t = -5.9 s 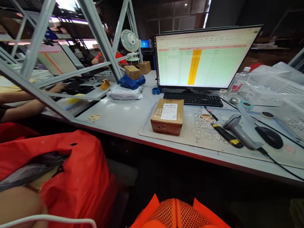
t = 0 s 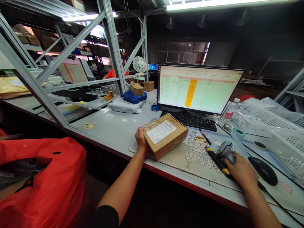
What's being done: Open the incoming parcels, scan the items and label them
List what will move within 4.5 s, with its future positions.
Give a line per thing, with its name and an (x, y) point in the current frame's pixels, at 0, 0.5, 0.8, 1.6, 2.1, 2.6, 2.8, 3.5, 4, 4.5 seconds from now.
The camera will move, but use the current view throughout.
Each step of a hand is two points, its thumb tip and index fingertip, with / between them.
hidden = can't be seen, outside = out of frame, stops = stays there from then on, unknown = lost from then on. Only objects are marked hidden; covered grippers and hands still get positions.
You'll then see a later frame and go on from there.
brown cardboard box with shipping label: (165, 134) (165, 133) (167, 134) (156, 134) (155, 134) (154, 134) (153, 135) (155, 134) stops
grey barcode scanner: (227, 152) (227, 151) (221, 170) (223, 142) (231, 151) stops
yellow and black utility knife: (219, 163) (219, 163) (219, 163) (219, 163) (219, 163) (219, 163) (219, 163) (219, 163) (212, 147) (188, 132)
left hand: (142, 126)/(143, 130) (161, 142)/(145, 123) (161, 146)/(145, 125) (151, 141)/(136, 123) unknown
right hand: (225, 156)/(232, 152) (226, 157)/(232, 154) (220, 180)/(219, 169) (222, 145)/(226, 140) (196, 126)/(201, 121) (194, 127)/(201, 121) (194, 127)/(201, 121) (198, 122)/(199, 120) (210, 149)/(207, 146) (177, 119)/(182, 127)

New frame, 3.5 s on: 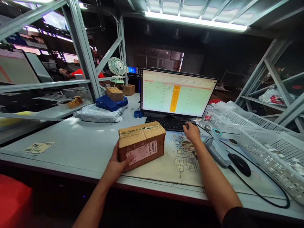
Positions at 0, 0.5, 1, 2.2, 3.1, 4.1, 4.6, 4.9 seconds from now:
brown cardboard box with shipping label: (142, 145) (142, 145) (144, 145) (133, 144) (145, 148) (151, 150) (153, 149) (151, 155)
yellow and black utility knife: (195, 154) (201, 151) (178, 139) (179, 144) (185, 141) (182, 143) (189, 142) (156, 123)
left hand: (134, 153)/(122, 140) (136, 157)/(124, 140) (136, 159)/(126, 140) (136, 165)/(110, 156) (135, 163)/(131, 148) (140, 165)/(135, 148) (139, 163)/(131, 138) (138, 166)/(135, 139)
right hand: (185, 127)/(186, 124) (199, 152)/(196, 150) (166, 126)/(171, 134) (169, 129)/(173, 138) (174, 135)/(177, 139) (174, 143)/(181, 146) (181, 143)/(185, 139) (142, 130)/(142, 130)

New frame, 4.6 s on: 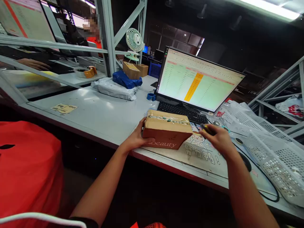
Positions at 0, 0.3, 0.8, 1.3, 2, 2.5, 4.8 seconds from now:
brown cardboard box with shipping label: (167, 130) (166, 135) (167, 134) (175, 135) (169, 134) (172, 134) hidden
yellow and black utility knife: (209, 130) (187, 104) (210, 117) (200, 147) (197, 147) stops
left hand: (155, 139)/(148, 116) (154, 141)/(151, 118) (154, 141)/(153, 120) (173, 138)/(171, 121) (179, 134)/(171, 128) (179, 130)/(172, 128) unknown
right hand: (198, 130)/(199, 128) (165, 110)/(164, 111) (190, 121)/(188, 124) (197, 148)/(197, 146) (173, 122)/(173, 123) (171, 112)/(176, 121) unknown

